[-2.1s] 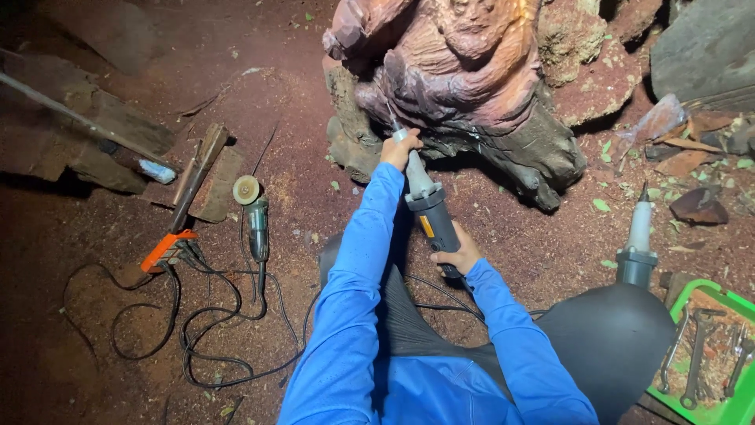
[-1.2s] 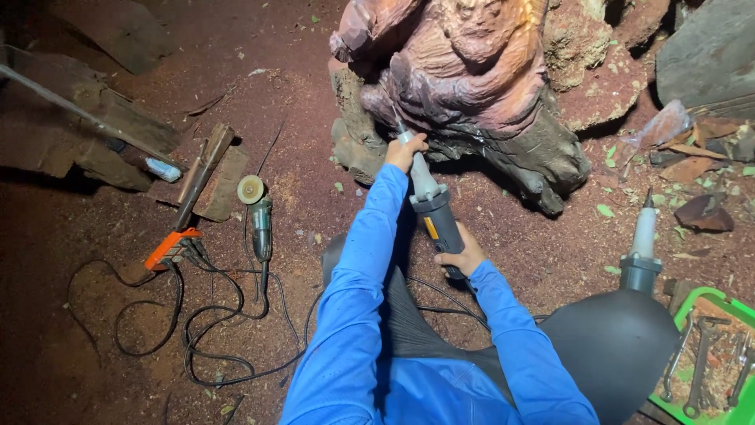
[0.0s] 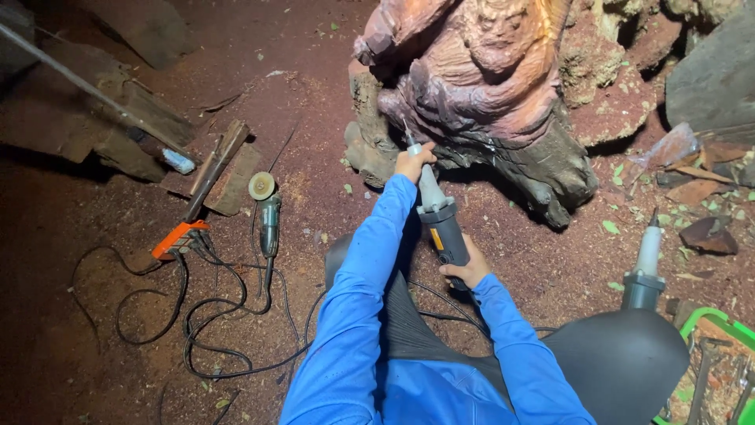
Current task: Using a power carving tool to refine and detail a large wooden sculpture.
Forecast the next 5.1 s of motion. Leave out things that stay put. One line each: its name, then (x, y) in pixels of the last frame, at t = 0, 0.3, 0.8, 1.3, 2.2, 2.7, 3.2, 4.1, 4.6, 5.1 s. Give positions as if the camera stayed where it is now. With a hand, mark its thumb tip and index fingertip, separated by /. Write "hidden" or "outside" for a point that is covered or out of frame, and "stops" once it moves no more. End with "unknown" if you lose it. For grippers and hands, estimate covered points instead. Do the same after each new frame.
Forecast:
gray electric die grinder: (439, 217) (431, 211) (435, 212) (432, 215) (460, 192) (458, 191) (452, 186) (461, 189) stops
left hand: (434, 157)/(431, 143) (425, 151)/(425, 141) (430, 153)/(427, 154) (423, 158)/(422, 159) (431, 140)/(435, 141) (429, 141)/(433, 136) (420, 139)/(433, 132) (433, 138)/(437, 136) (434, 141)/(442, 132) (435, 141)/(443, 129)
right hand: (440, 264)/(449, 232) (434, 265)/(442, 233) (437, 265)/(445, 234) (437, 271)/(442, 239) (476, 253)/(481, 192) (473, 252)/(478, 189) (471, 247)/(476, 187) (475, 250)/(484, 186) (479, 250)/(486, 189) (482, 251)/(487, 190)

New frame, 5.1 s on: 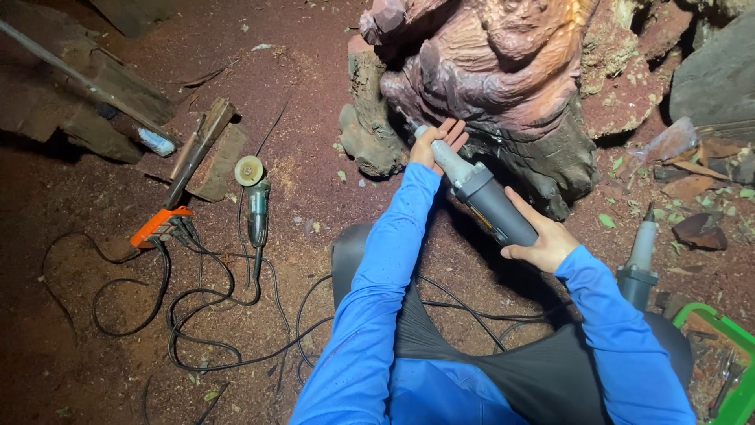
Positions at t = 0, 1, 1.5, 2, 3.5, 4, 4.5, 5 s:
gray electric die grinder: (475, 187) (474, 199) (481, 190) (443, 195) (469, 194) (512, 201) (498, 196) (500, 200)
left hand: (443, 130)/(451, 117) (450, 144)/(456, 132) (450, 130)/(443, 136) (421, 126)/(439, 108) (443, 124)/(452, 130) (482, 145)/(474, 147) (464, 135)/(475, 131) (467, 143)/(467, 149)
right hand: (496, 252)/(503, 187) (499, 266)/(510, 205) (521, 272)/(530, 214) (458, 280)/(465, 227) (492, 284)/(494, 228) (559, 283)/(553, 227) (544, 278)/(533, 223) (555, 283)/(538, 225)

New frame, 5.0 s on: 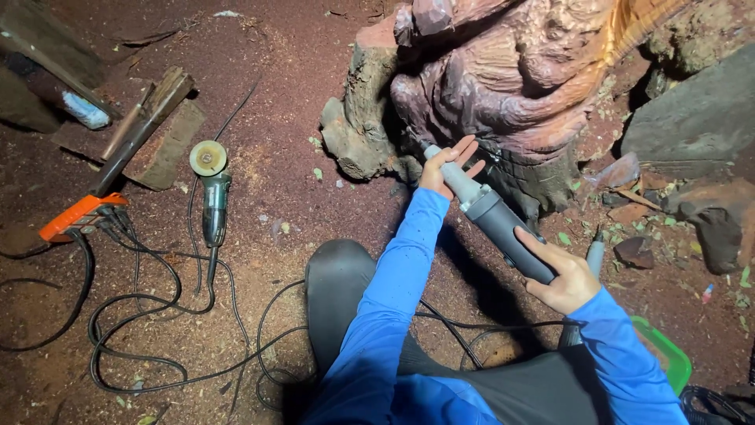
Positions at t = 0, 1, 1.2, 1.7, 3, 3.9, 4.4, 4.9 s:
left hand: (458, 151)/(457, 156) (459, 153)/(455, 157) (460, 156)/(472, 136) (452, 152)/(467, 140) (460, 134)/(460, 147) (456, 154)/(449, 158) (452, 147)/(459, 146) (460, 150)/(463, 152)
right hand: (527, 284)/(519, 233) (528, 288)/(517, 234) (544, 293)/(526, 235) (543, 286)/(525, 230) (531, 282)/(517, 225) (548, 289)/(528, 230) (542, 289)/(526, 231) (551, 290)/(533, 230)

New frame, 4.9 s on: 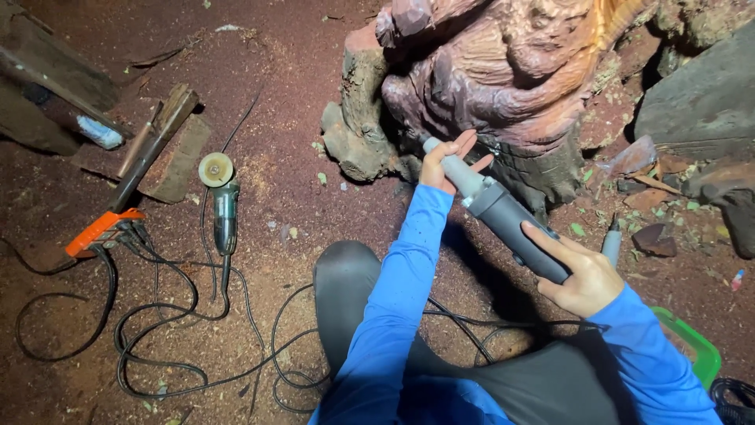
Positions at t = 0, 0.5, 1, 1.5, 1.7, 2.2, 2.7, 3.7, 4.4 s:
gray electric die grinder: (487, 202) (490, 204) (488, 198) (481, 195) (483, 197) (496, 220) (478, 211) (480, 209) (469, 217)
left hand: (452, 147)/(456, 149) (453, 155)/(464, 136) (458, 138)/(462, 134) (449, 131)/(454, 136) (451, 137)/(455, 132) (458, 165)/(461, 162) (463, 144)/(441, 150) (449, 158)/(446, 150) (443, 164)/(448, 148)
right hand: (549, 287)/(527, 226) (552, 286)/(530, 226) (527, 282)/(527, 227) (518, 279)/(518, 224) (524, 283)/(521, 228) (549, 301)/(535, 240) (506, 280)/(510, 225) (514, 280)/(516, 223) (494, 288)/(500, 233)

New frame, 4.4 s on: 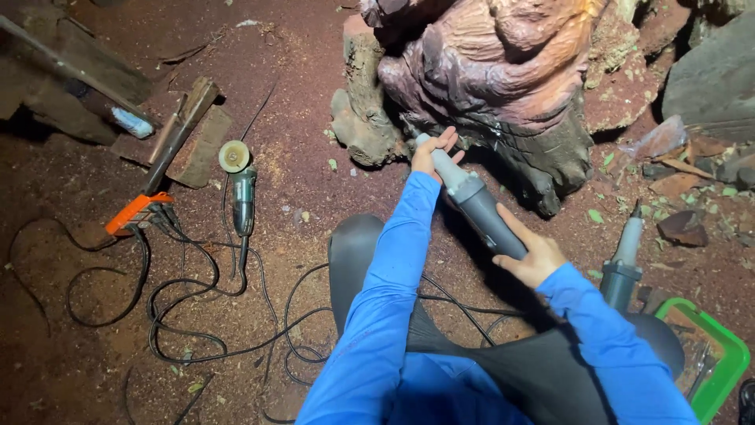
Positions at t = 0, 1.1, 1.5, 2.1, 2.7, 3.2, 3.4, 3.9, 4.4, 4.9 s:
gray electric die grinder: (470, 194) (477, 192) (472, 187) (461, 188) (454, 186) (455, 188) (455, 187) (446, 189) stops
left hand: (444, 142)/(450, 127) (457, 138)/(463, 126) (461, 130)/(476, 120) (448, 127)/(460, 113) (438, 124)/(452, 107) (437, 127)/(451, 105) (436, 127)/(450, 105) (427, 126)/(431, 127) stops
right hand: (492, 261)/(498, 207) (488, 259)/(500, 203) (469, 249)/(487, 195) (466, 256)/(479, 203) (465, 256)/(476, 203) (468, 255)/(476, 203) (469, 256)/(476, 203) (462, 255)/(471, 205) stops

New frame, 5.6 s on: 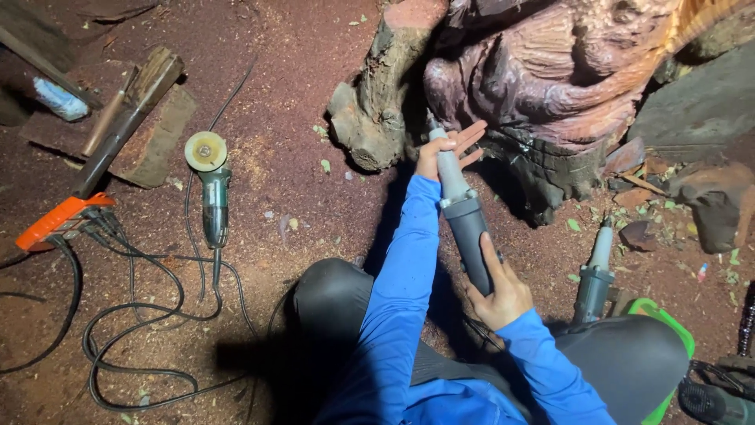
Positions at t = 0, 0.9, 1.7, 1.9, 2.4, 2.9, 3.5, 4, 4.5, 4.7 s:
gray electric die grinder: (461, 209) (446, 211) (474, 215) (477, 212) (474, 207) (501, 219) (510, 207) (517, 208) stops
left hand: (453, 142)/(452, 149) (449, 140)/(447, 147) (464, 147)/(463, 154) (463, 136)/(461, 145) (461, 132)/(457, 141) (493, 139)/(490, 130) (473, 137)/(477, 140) (481, 144)/(484, 150) (483, 147)/(476, 153) (484, 146)/(495, 135)
right hand: (465, 287)/(485, 237) (439, 294)/(466, 239) (485, 303)/(497, 245) (491, 299)/(504, 243) (487, 298)/(498, 239) (496, 305)/(526, 246) (552, 286)/(548, 233) (567, 292)/(556, 233) stops

